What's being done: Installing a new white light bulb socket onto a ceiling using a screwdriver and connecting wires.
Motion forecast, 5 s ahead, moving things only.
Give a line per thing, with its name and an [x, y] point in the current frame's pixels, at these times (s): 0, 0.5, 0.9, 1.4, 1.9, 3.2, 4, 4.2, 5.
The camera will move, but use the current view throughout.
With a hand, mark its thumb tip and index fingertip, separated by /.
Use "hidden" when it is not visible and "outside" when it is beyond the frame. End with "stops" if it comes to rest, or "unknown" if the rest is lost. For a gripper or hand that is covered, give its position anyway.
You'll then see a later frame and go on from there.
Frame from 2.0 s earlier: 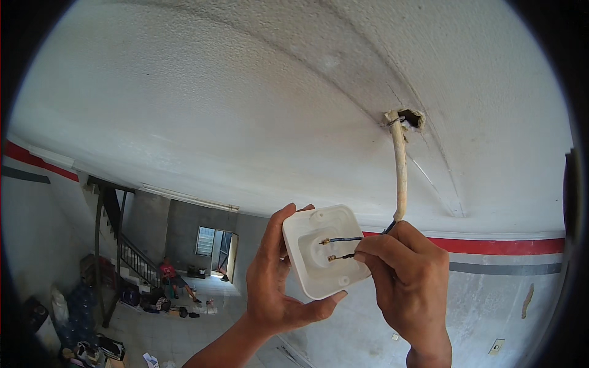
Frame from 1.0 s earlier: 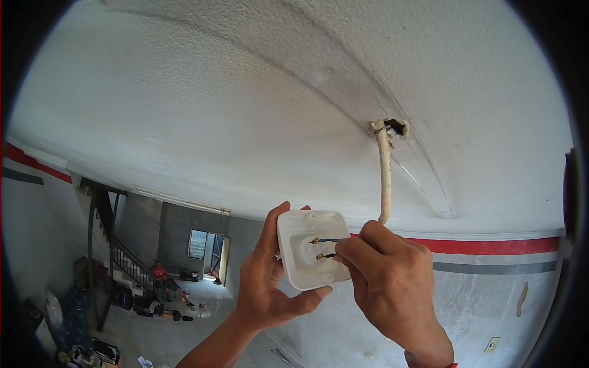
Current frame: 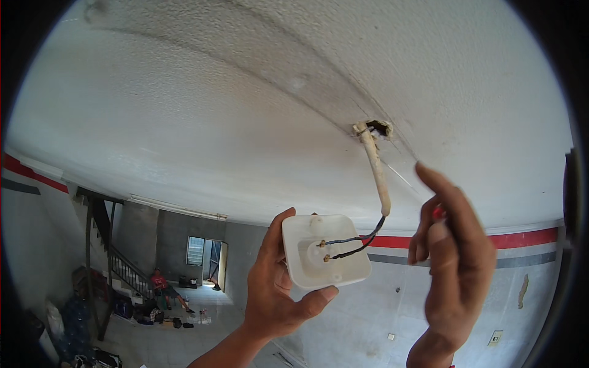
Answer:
red and clear screwdriver: [438, 213] [392, 224] [387, 219] [382, 218] [376, 211] [388, 216] [374, 213] [368, 213] [370, 221]
right hand: [423, 227]/[416, 182] [425, 204]/[439, 159] [414, 198]/[424, 158] [410, 198]/[421, 160] [399, 190]/[401, 143] [415, 186]/[420, 147] [385, 192]/[390, 152] [381, 194]/[382, 153] [380, 203]/[384, 155]

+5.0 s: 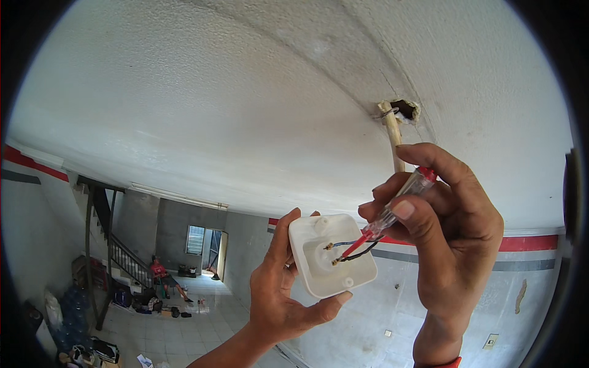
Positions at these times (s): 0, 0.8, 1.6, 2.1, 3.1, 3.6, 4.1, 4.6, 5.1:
white light bulb socket: [332, 255] [330, 253] [317, 257] [326, 262] [328, 259] [331, 257] [332, 259] [330, 251] [328, 250]
red and clear screwdriver: [387, 217] [392, 272] [365, 280] [454, 265] [395, 241] [402, 238] [402, 239] [395, 229] [387, 224]
cream cable with blue and black wires: [399, 162] [401, 176] [408, 172] [415, 175] stops
left hand: [347, 294]/[290, 209] [347, 296]/[289, 206] [326, 304]/[285, 207] [331, 307]/[285, 212] [342, 302]/[291, 211] [343, 301]/[292, 211] [345, 300]/[293, 210] stops
right hand: [399, 198]/[405, 146] [378, 263]/[374, 246] [355, 270]/[353, 252] [387, 271]/[407, 253] [444, 217]/[422, 209] [445, 213]/[424, 208] [441, 212]/[422, 207] [420, 209]/[427, 167] [406, 206]/[416, 147]

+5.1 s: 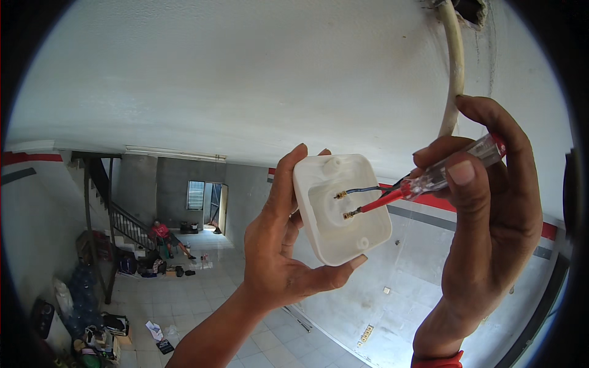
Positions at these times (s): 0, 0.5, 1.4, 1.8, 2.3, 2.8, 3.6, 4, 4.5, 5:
white light bulb socket: [341, 208] [341, 209] [348, 213] [355, 214] [344, 212] [348, 214] [334, 216] [342, 217] [346, 219] [340, 220]
red and clear screwdriver: [425, 182] [426, 184] [432, 196] [443, 199] [418, 232] [406, 236] [383, 246] [440, 225] [438, 212] [423, 214]
cream cable with blue and black wires: [453, 101] [453, 101] [453, 101] [453, 101] [437, 115] [440, 120] [432, 131] [426, 128] [435, 133] [436, 137]
left hand: [360, 264]/[295, 144] [358, 263]/[294, 147] [367, 264]/[302, 151] [367, 265]/[308, 156] [364, 266]/[297, 148] [368, 265]/[299, 154] [353, 267]/[289, 163] [360, 267]/[289, 161] [373, 268]/[289, 163] [367, 267]/[286, 170]
right hand: [455, 163]/[460, 91] [461, 143]/[459, 99] [468, 183]/[478, 130] [489, 192]/[504, 134] [398, 217]/[400, 203] [390, 219]/[391, 208] [374, 236]/[373, 220] [411, 206]/[418, 182] [393, 209]/[405, 212] [379, 219]/[400, 209]

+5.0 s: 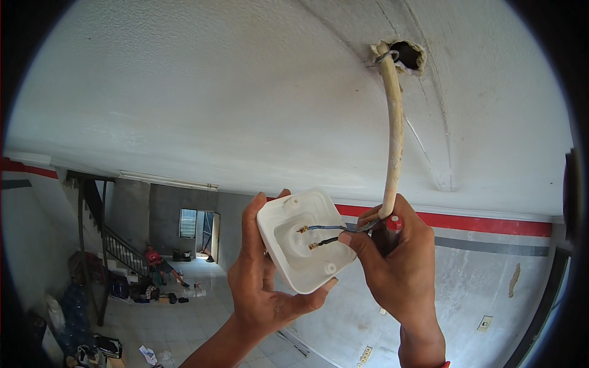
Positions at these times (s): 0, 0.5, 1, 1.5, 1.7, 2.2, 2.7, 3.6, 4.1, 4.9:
white light bulb socket: [306, 240] [298, 233] [297, 226] [305, 228] [305, 231] [317, 236] [321, 239] [321, 234] [319, 234] [339, 235]
red and clear screwdriver: [392, 230] [381, 234] [384, 226] [421, 246] [454, 266] [412, 228] [413, 232] [404, 228] [400, 225] [409, 229]
left hand: [337, 284]/[256, 196] [330, 276]/[244, 188] [329, 266]/[244, 183] [334, 270]/[253, 188] [337, 274]/[252, 188] [349, 277]/[265, 201] [353, 279]/[270, 202] [353, 272]/[275, 201] [348, 268]/[266, 199] [361, 262]/[305, 203]
right hand: [349, 238]/[369, 228] [337, 227]/[369, 236] [331, 226]/[352, 225] [439, 219]/[426, 196] [499, 252]/[475, 216] [452, 215]/[455, 169] [449, 219]/[450, 177] [428, 211]/[434, 187] [421, 203]/[427, 212] [423, 224]/[435, 223]

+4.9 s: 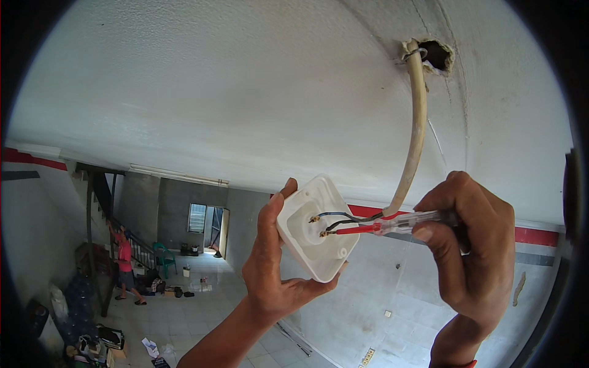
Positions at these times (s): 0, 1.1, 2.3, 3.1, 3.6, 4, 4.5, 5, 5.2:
white light bulb socket: [318, 227] [287, 221] [276, 217] [275, 228] [251, 231] [240, 211] [247, 212] [262, 208] [276, 211]
red and clear screwdriver: [398, 224] [362, 217] [352, 219] [402, 244] [439, 220] [389, 193] [347, 213] [296, 209] [339, 188]
cream cable with blue and black wires: [415, 152] [415, 152] [415, 152] [415, 152] [375, 132] [343, 117] [327, 98] [300, 101] [300, 112]
left hand: [345, 261]/[275, 189] [314, 262]/[236, 178] [305, 256]/[230, 177] [306, 268]/[229, 185] [284, 291]/[208, 169] [254, 271]/[205, 144] [258, 270]/[223, 147] [273, 264]/[250, 141] [283, 261]/[255, 147]
right hand: [414, 217]/[432, 217] [357, 236]/[374, 208] [357, 230]/[376, 212] [401, 241]/[424, 248] [350, 220]/[386, 240] [321, 200]/[359, 223] [311, 175]/[345, 202] [293, 179]/[317, 191] [304, 181]/[332, 194]

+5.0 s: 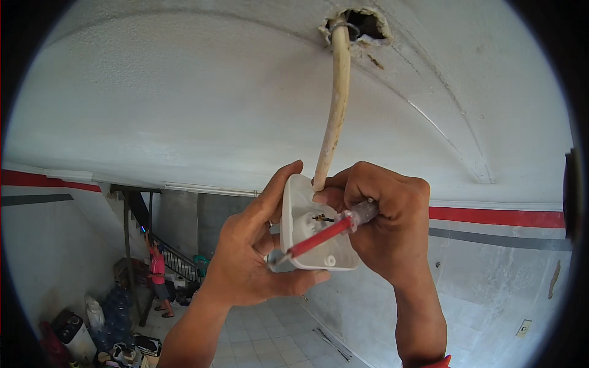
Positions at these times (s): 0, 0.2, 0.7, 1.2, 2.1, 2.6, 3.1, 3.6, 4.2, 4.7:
white light bulb socket: [313, 225] [325, 227] [321, 204] [298, 178] [335, 162] [329, 156] [323, 152] [311, 151] [310, 146] [311, 143]
red and clear screwdriver: [342, 224] [380, 202] [407, 147] [341, 118] [451, 150] [444, 147] [442, 158] [420, 138] [426, 123] [411, 132]
cream cable with blue and black wires: [336, 120] [338, 129] [318, 119] [281, 115] [295, 99] [300, 87] [294, 85] [283, 83] [274, 62] [278, 58]
left hand: [324, 275]/[295, 164] [333, 272]/[300, 169] [328, 259]/[292, 140] [307, 221]/[274, 125] [284, 161]/[273, 141] [266, 168]/[263, 118] [258, 163]/[260, 114] [276, 193]/[269, 91] [281, 186]/[300, 88] [272, 176]/[301, 86]
right hand: [338, 196]/[361, 207] [348, 197]/[374, 209] [335, 163]/[389, 185] [304, 145]/[343, 159] [375, 166]/[403, 187] [380, 150]/[392, 184] [371, 161]/[373, 165] [349, 166]/[367, 171] [364, 140]/[373, 156] [360, 145]/[349, 137]

